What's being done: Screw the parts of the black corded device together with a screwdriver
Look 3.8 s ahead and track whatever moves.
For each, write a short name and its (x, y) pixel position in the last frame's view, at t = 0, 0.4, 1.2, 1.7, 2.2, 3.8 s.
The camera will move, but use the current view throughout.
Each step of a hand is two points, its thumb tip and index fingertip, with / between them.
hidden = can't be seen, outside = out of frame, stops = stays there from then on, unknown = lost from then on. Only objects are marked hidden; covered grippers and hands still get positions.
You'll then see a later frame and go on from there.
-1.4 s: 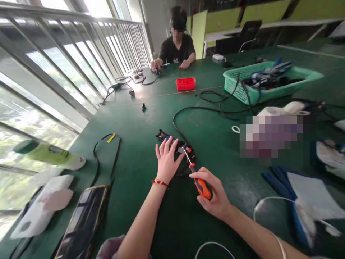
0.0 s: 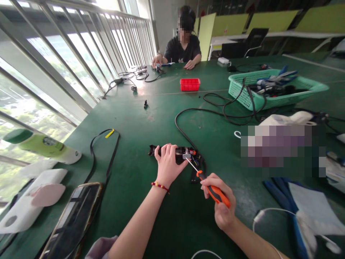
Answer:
orange and black screwdriver: (210, 188) (209, 187) (209, 185) (203, 160) (201, 152) (205, 152)
right hand: (221, 204)/(202, 187) (221, 203)/(202, 187) (219, 199)/(201, 185) (206, 159)/(199, 155) (206, 141)/(201, 148) (209, 154)/(203, 146)

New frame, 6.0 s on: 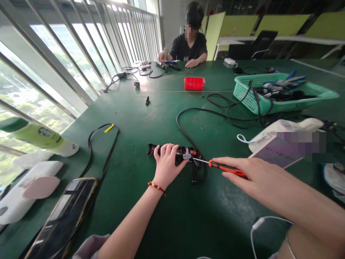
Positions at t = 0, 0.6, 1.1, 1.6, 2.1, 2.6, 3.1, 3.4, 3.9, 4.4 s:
orange and black screwdriver: (221, 166) (218, 165) (218, 166) (213, 161) (215, 168) (214, 168) (214, 165) (214, 164) (214, 162) (213, 155)
right hand: (225, 170)/(213, 162) (221, 163)/(213, 166) (221, 167)/(214, 169) (219, 156)/(214, 163) (222, 165)/(218, 168) (221, 163)/(215, 167) (219, 161)/(214, 158) (218, 159)/(214, 158) (216, 160)/(212, 153) (217, 159)/(207, 149)

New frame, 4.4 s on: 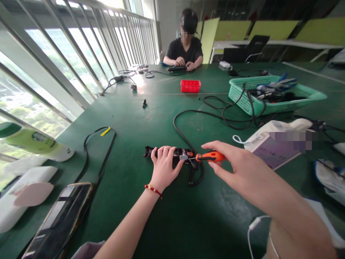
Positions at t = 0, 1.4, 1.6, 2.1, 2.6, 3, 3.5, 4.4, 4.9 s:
black corded device: (170, 154) (106, 157) (105, 156) (176, 161) (173, 157) (173, 157) (173, 157) (176, 159) (176, 160)
orange and black screwdriver: (208, 156) (179, 206) (185, 197) (215, 170) (205, 169) (205, 169) (205, 171) (205, 179) (206, 177)
left hand: (182, 159)/(177, 150) (104, 164)/(100, 160) (100, 163)/(97, 157) (170, 168)/(168, 160) (131, 151)/(129, 144) (129, 165)/(133, 165) (185, 176)/(187, 177) (175, 170)/(178, 170) (182, 170)/(184, 168)
right hand: (212, 160)/(202, 151) (184, 215)/(175, 213) (188, 207)/(181, 203) (210, 178)/(208, 169) (202, 183)/(200, 168) (202, 182)/(200, 167) (202, 183)/(201, 169) (205, 187)/(202, 176) (206, 185)/(203, 175)

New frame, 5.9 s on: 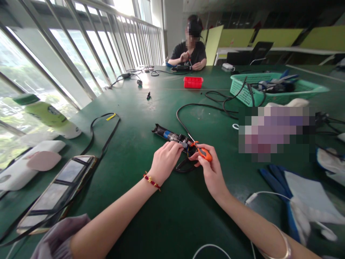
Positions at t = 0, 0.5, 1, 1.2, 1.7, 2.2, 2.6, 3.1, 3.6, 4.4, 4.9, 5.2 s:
orange and black screwdriver: (200, 149) (200, 149) (214, 155) (211, 157) (209, 157) (208, 158) (211, 161) (209, 164) (206, 164) (205, 163) (206, 166) (214, 162)
left hand: (182, 150)/(182, 150) (187, 150)/(187, 149) (175, 146)/(175, 129) (177, 148)/(173, 135) (177, 149)/(170, 138) (177, 149)/(170, 138) (177, 149)/(170, 139) (177, 149)/(170, 140) (177, 150)/(170, 140) (178, 149)/(176, 133) stops
right hand: (199, 155)/(198, 148) (199, 155)/(197, 148) (213, 162)/(210, 151) (216, 163)/(211, 155) (215, 161)/(209, 156) (213, 163)/(207, 158) (214, 168)/(209, 160) (210, 166)/(206, 161) (206, 171)/(211, 162) (206, 170)/(210, 161) (203, 171)/(206, 161) (219, 160)/(211, 163)

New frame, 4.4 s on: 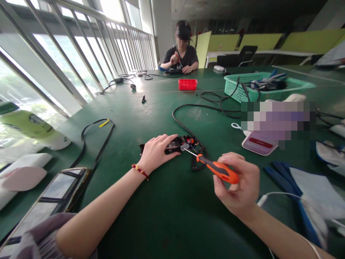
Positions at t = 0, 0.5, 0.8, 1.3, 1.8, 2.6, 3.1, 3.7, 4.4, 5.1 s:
black corded device: (169, 145) (169, 145) (169, 145) (169, 145) (169, 144) (169, 144) (170, 146) (154, 148) (88, 145) (89, 145)
orange and black screwdriver: (213, 166) (214, 170) (222, 165) (224, 161) (223, 156) (222, 162) (220, 165) (196, 180) (200, 178) (199, 177)
left hand: (179, 152)/(176, 136) (179, 152)/(176, 136) (179, 152)/(176, 136) (180, 152)/(176, 136) (179, 151)/(176, 135) (179, 151)/(175, 133) (178, 150)/(174, 142) (160, 151)/(155, 144) (100, 143)/(90, 138) (98, 142)/(93, 136)
right hand: (214, 174)/(220, 164) (212, 176)/(215, 165) (228, 162)/(219, 166) (231, 158)/(222, 163) (226, 157)/(226, 152) (219, 160)/(225, 150) (217, 168)/(223, 159) (196, 186)/(189, 185) (196, 184)/(190, 182) (196, 185)/(191, 182)

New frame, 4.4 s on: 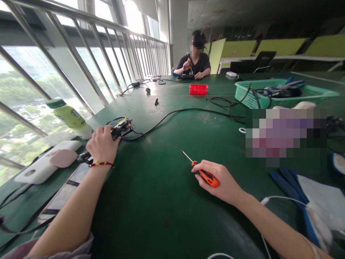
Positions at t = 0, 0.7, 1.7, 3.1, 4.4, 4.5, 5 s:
black corded device: (113, 135) (114, 134) (186, 132) (183, 134) (176, 134) stops
orange and black screwdriver: (202, 172) (201, 171) (218, 151) (215, 153) (208, 162) stops
left hand: (120, 134)/(114, 130) (119, 133)/(115, 129) (187, 135)/(187, 127) (183, 160)/(184, 159) (182, 135)/(185, 135) (181, 135)/(184, 135) (181, 138)/(183, 137)
right hand: (198, 177)/(193, 175) (198, 178)/(194, 175) (211, 156)/(212, 147) (210, 158)/(210, 149) (202, 166)/(199, 162) stops

